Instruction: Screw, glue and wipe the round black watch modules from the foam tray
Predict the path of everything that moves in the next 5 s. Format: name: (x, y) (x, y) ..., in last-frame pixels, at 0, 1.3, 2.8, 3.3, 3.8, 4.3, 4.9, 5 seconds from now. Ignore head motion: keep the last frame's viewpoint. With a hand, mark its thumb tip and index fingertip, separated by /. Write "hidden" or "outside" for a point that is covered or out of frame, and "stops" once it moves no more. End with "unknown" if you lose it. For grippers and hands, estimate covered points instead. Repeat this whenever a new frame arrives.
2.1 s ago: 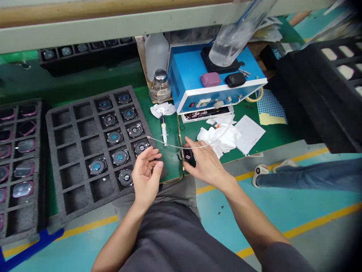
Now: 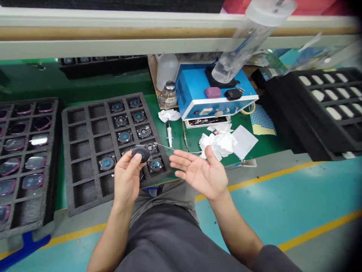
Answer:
glue syringe with white plunger: (170, 134) (172, 114) (181, 142) (182, 142) (184, 142) (189, 142) (189, 118) (176, 122)
left hand: (141, 153)/(140, 153) (149, 157)/(145, 149) (154, 159)/(146, 160) (154, 159)/(146, 160) (154, 159)/(146, 160) (152, 158)/(144, 158) stops
right hand: (205, 146)/(172, 153) (166, 113)/(163, 113) (206, 123)/(195, 150) (207, 123)/(197, 150) (210, 122)/(199, 149) (222, 121)/(207, 148) (194, 117)/(184, 110) (176, 124)/(170, 119)

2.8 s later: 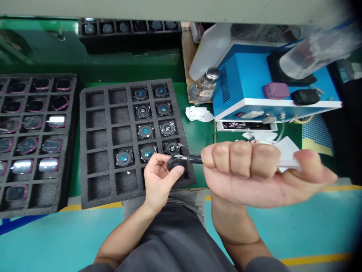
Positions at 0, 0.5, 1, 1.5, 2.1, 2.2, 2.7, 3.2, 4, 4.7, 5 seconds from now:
round black watch module: (177, 162) (177, 163) (176, 163) (176, 163) (174, 162) (173, 162) (93, 162) (103, 135) (99, 167) (101, 150) (102, 149)
glue syringe with white plunger: (240, 159) (245, 160) (248, 160) (255, 161) (248, 121) (218, 122) (197, 144) (194, 144) stops
left hand: (183, 166)/(171, 164) (183, 166)/(171, 164) (183, 166)/(171, 164) (181, 164)/(169, 161) (180, 164)/(168, 160) (181, 166)/(168, 160) (100, 164)/(88, 154) (111, 137)/(101, 133) (108, 168)/(99, 162) (107, 154)/(98, 140) (121, 166)/(124, 159)
right hand: (335, 149)/(263, 176) (343, 150)/(268, 177) (346, 149)/(272, 177) outside/(283, 176) (261, 122)/(241, 109) (218, 125)/(210, 116) (206, 154)/(195, 142) (200, 175)/(198, 169) (185, 189)/(183, 183) (175, 194)/(174, 186) (184, 193)/(180, 185)

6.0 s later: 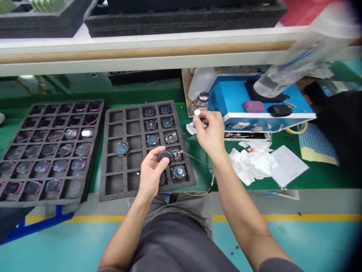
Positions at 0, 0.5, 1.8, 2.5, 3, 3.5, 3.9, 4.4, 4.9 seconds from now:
round black watch module: (165, 157) (171, 165) stops
glue syringe with white plunger: (199, 118) (233, 120) (203, 152) (204, 152) (207, 151) (209, 151) (211, 150) (212, 150) (214, 151)
left hand: (169, 158)/(164, 150) (175, 165)/(171, 156) (178, 167)/(176, 159) (178, 167)/(176, 159) (178, 167)/(176, 160) (178, 167)/(174, 160) (178, 166)/(172, 161) stops
right hand: (197, 119)/(198, 116) (247, 115)/(246, 111) (241, 133)/(218, 162) (240, 134)/(219, 160) (237, 132)/(221, 159) (242, 131)/(223, 158) (243, 131)/(225, 158) (241, 132)/(227, 157) (243, 134)/(229, 158)

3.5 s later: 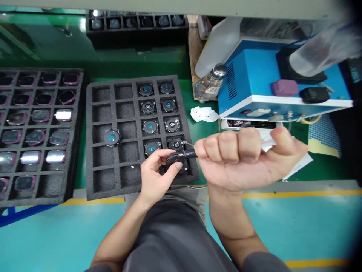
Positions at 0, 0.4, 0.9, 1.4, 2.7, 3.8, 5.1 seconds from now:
right hand: (310, 124)/(252, 160) (312, 124)/(254, 159) (303, 125)/(257, 158) (307, 128)/(260, 159) (331, 123)/(249, 159) (307, 126)/(256, 158) (326, 136)/(258, 161)

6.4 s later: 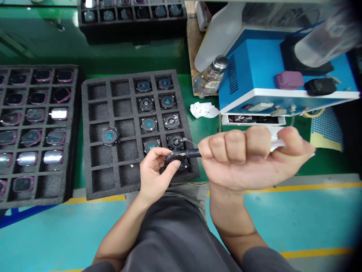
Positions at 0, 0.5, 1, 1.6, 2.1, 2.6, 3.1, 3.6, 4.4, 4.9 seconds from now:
glue syringe with white plunger: (236, 148) (239, 149) (241, 148) (235, 149) (238, 149) (241, 149) (244, 149) (244, 150) (273, 140) (221, 122)
left hand: (180, 161)/(171, 156) (180, 160)/(171, 156) (180, 161)/(177, 152) (181, 161)/(178, 154) (182, 162)/(176, 155) (182, 162)/(174, 156) (180, 161)/(172, 156) (180, 160)/(171, 156) (172, 157)/(164, 151) (171, 155)/(166, 146)
right hand: (306, 126)/(256, 158) (315, 127)/(261, 158) outside/(261, 158) (305, 126)/(256, 156) (305, 128)/(261, 157) (309, 126)/(265, 156) (314, 128)/(269, 157) (317, 128)/(269, 158) outside/(319, 154) (229, 124)/(219, 118)

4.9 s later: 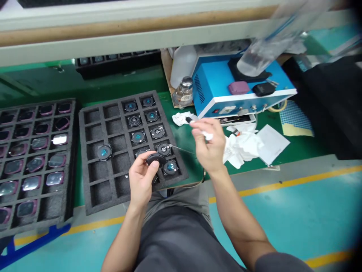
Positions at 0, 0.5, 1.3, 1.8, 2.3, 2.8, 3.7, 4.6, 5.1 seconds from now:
round black watch module: (157, 160) (159, 156) (151, 153) (165, 149) (165, 147) (172, 147) (175, 147) (178, 150) (180, 151)
glue syringe with white plunger: (199, 128) (182, 137) stops
thin clear dispenser tube: (191, 153) (191, 153) (242, 161) (258, 150) (254, 165) (239, 147) (237, 143) (231, 134) (231, 132)
left hand: (157, 161)/(153, 154) (164, 156)/(158, 149) (153, 154)/(146, 151) (160, 156)/(158, 143) (165, 156)/(160, 142) (171, 156)/(166, 142) (174, 156)/(169, 142) (176, 158)/(173, 143) (178, 159)/(176, 144)
right hand: (198, 130)/(191, 126) (193, 155)/(188, 143) (222, 166)/(219, 160) (255, 165)/(265, 171) (229, 169)/(232, 165) (196, 148)/(198, 145) (194, 146)/(194, 143) (190, 143)/(188, 136) (191, 143)/(186, 136)

